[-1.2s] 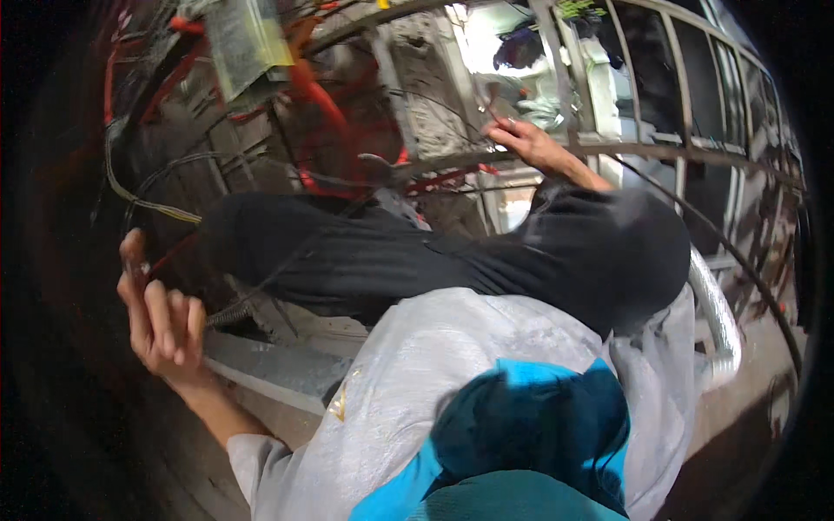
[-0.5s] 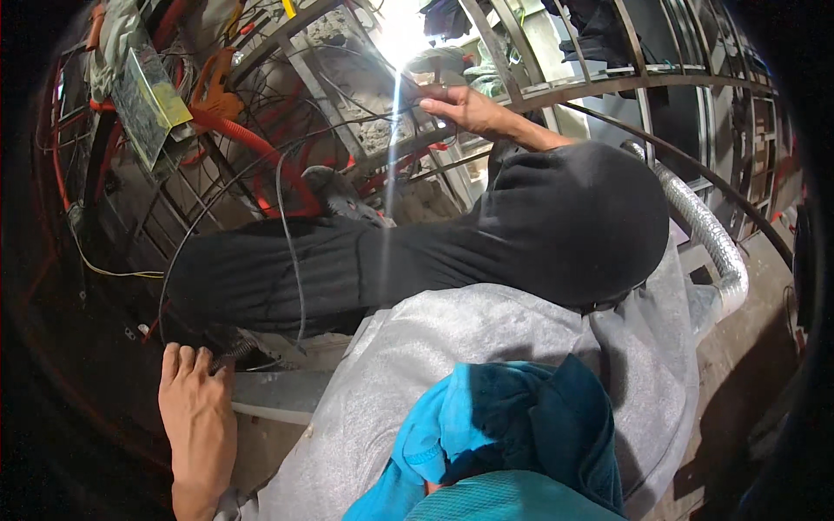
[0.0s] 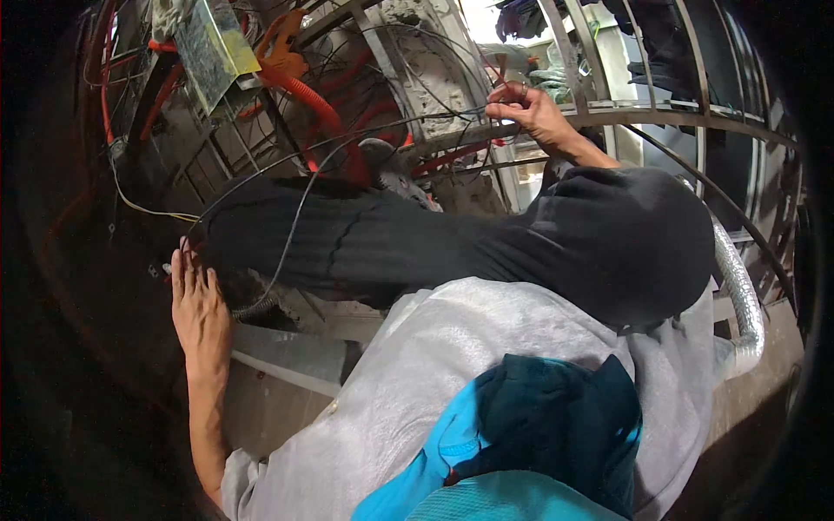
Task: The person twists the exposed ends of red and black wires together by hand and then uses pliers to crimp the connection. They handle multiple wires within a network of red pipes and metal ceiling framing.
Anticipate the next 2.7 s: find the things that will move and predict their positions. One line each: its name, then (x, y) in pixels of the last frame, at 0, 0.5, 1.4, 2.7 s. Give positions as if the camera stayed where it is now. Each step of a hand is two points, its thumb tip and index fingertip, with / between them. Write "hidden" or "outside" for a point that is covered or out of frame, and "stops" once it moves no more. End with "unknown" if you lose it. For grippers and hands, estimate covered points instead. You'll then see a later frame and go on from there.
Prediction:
long thin black cable: (319, 142) (318, 136) (306, 155) (319, 117)
left hand: (203, 290)/(204, 268) (211, 274)/(203, 239) (173, 272)/(164, 234) (148, 209)/(164, 180)

